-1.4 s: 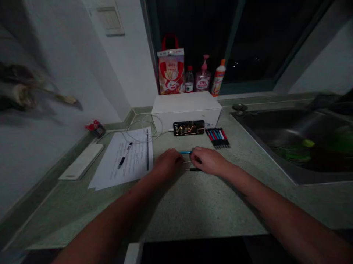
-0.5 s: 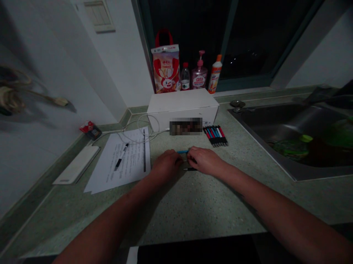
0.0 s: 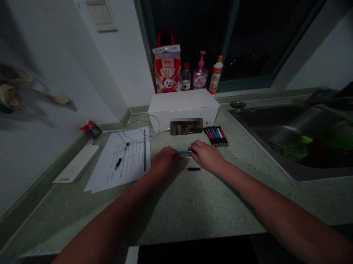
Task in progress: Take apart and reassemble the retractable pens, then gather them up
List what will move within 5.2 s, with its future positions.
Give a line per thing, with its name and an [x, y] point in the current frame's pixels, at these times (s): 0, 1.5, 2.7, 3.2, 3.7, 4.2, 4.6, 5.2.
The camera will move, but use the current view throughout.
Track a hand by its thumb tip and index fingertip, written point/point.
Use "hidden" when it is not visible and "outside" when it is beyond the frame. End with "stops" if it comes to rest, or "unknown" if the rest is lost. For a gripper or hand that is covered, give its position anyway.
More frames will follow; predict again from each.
blue retractable pen: [186, 152] [198, 137] [197, 142] [194, 142] [192, 145] [192, 147] [188, 151] [188, 153]
black pen grip section: [194, 169] [194, 169] [194, 169] [181, 151] [177, 148] [176, 148] [178, 151] [178, 153]
thin pen ink refill: [186, 158] [189, 157] [191, 136] [188, 142] [185, 145] [184, 147] hidden hidden
left hand: [176, 156]/[179, 159] [177, 157]/[179, 160] [181, 154]/[179, 140] [178, 153]/[182, 151] [175, 150]/[180, 146] [175, 150]/[178, 147] [178, 153]/[181, 151] [179, 155]/[182, 153]
right hand: [191, 154]/[190, 152] [198, 143]/[196, 138] [196, 144]/[197, 124] [199, 146]/[188, 141] [199, 148]/[188, 143] [193, 149]/[187, 147] [189, 154]/[186, 152] [189, 154]/[185, 154]

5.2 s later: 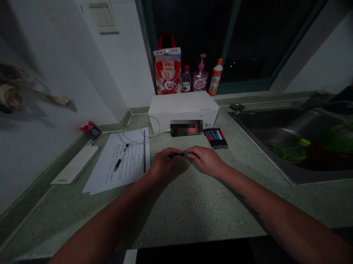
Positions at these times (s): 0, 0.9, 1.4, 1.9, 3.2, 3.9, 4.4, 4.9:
blue retractable pen: [187, 155] [187, 155] [186, 153] [186, 154] [185, 148] [191, 155] [192, 153] [212, 143]
black pen grip section: [178, 155] [179, 155] [180, 153] [180, 153] [176, 149] [189, 164] [189, 162] hidden
left hand: [179, 156]/[182, 155] [180, 158]/[182, 153] [179, 154]/[178, 154] [179, 154]/[179, 152] [174, 151]/[173, 150] [189, 173]/[188, 173] [187, 171]/[187, 171] [183, 163]/[186, 156]
right hand: [188, 155]/[184, 155] [188, 156]/[187, 161] [187, 155]/[186, 156] [188, 155]/[186, 156] [193, 145]/[194, 146] [193, 144]/[196, 139] [194, 142]/[197, 138] unknown

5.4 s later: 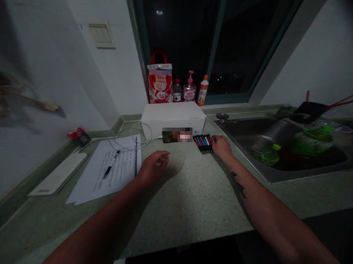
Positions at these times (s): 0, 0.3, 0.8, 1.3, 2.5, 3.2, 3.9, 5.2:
white retractable pen: [113, 162] [113, 162] [116, 158] [179, 158] [178, 162] [179, 160] [181, 152] [176, 158]
black pen grip section: [108, 172] [108, 172] [142, 165] [172, 159] [171, 163] [173, 162] [166, 162] [173, 177]
thin pen ink refill: hidden hidden hidden hidden hidden hidden [175, 156] [184, 175]
left hand: [166, 160]/[169, 155] [146, 150]/[146, 147] [113, 166]/[110, 166] [171, 161]/[174, 159] [170, 165]/[174, 166] [168, 161]/[170, 169] [168, 164]/[171, 161] [170, 159]/[172, 161]
right hand: [214, 140]/[213, 136] [214, 139]/[213, 136] [203, 138]/[199, 134] [180, 159]/[177, 161] [178, 164]/[177, 165] [179, 162]/[177, 163] [184, 154]/[176, 153] [180, 156]/[176, 156]

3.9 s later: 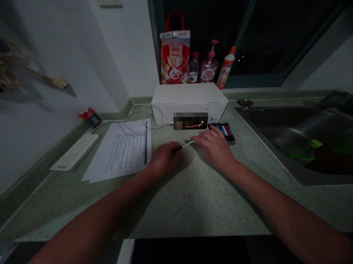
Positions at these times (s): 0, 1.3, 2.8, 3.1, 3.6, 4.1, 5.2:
white retractable pen: [195, 141] [189, 146] stops
black pen grip section: [176, 150] [183, 166] hidden hidden hidden [186, 154] [187, 153]
thin pen ink refill: [187, 144] [196, 165] hidden hidden [189, 151] [188, 160] [188, 160]
left hand: [178, 152]/[182, 149] [181, 147]/[183, 149] [179, 155]/[182, 153] [176, 151]/[179, 151] [177, 154]/[179, 155] [181, 156]/[182, 151] [183, 154]/[185, 158]
right hand: [197, 143]/[189, 141] [192, 145]/[188, 144] [190, 151]/[189, 151] [196, 146]/[192, 148] [198, 150]/[196, 152] [192, 158]/[190, 155] [190, 152]/[188, 152]

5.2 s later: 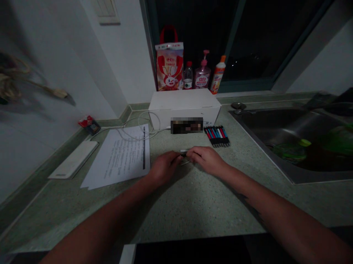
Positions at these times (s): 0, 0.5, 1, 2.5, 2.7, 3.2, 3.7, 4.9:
black pen grip section: [184, 156] [188, 155] [188, 154] [188, 157] [187, 157] [189, 155] [184, 154] [194, 172]
left hand: [181, 157]/[183, 161] [178, 156]/[184, 156] [178, 157]/[182, 156] [177, 158]/[179, 157] [180, 159]/[180, 159] [180, 158]/[180, 158] [179, 156]/[180, 156] [183, 168]/[185, 168]
right hand: [188, 155]/[186, 155] [188, 157]/[184, 154] [186, 158]/[182, 155] [187, 161]/[187, 158] [187, 160]/[187, 157] [186, 159]/[183, 154] [187, 156]/[186, 156] [192, 162]/[190, 163]

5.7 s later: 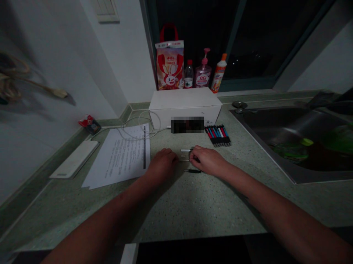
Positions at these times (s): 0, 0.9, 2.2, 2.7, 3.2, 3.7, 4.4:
white retractable pen: [186, 150] [184, 151] [193, 142] [201, 139] [194, 144] [197, 140] [191, 144]
black pen grip section: [194, 171] [194, 171] [194, 171] [194, 171] [194, 171] [194, 171] [174, 147]
thin pen ink refill: [185, 161] [185, 161] [192, 161] [189, 144] [184, 146] [192, 133] [186, 144]
left hand: [176, 161]/[177, 165] [180, 159]/[184, 159] [182, 162]/[183, 162] [176, 151]/[180, 151] [174, 149]/[179, 150] [183, 159]/[180, 141] [173, 149]/[176, 145]
right hand: [193, 160]/[192, 161] [190, 156]/[187, 154] [194, 147]/[193, 145] [201, 141]/[199, 138] [196, 146]/[193, 144] [197, 144]/[199, 125] [198, 147]/[189, 144]

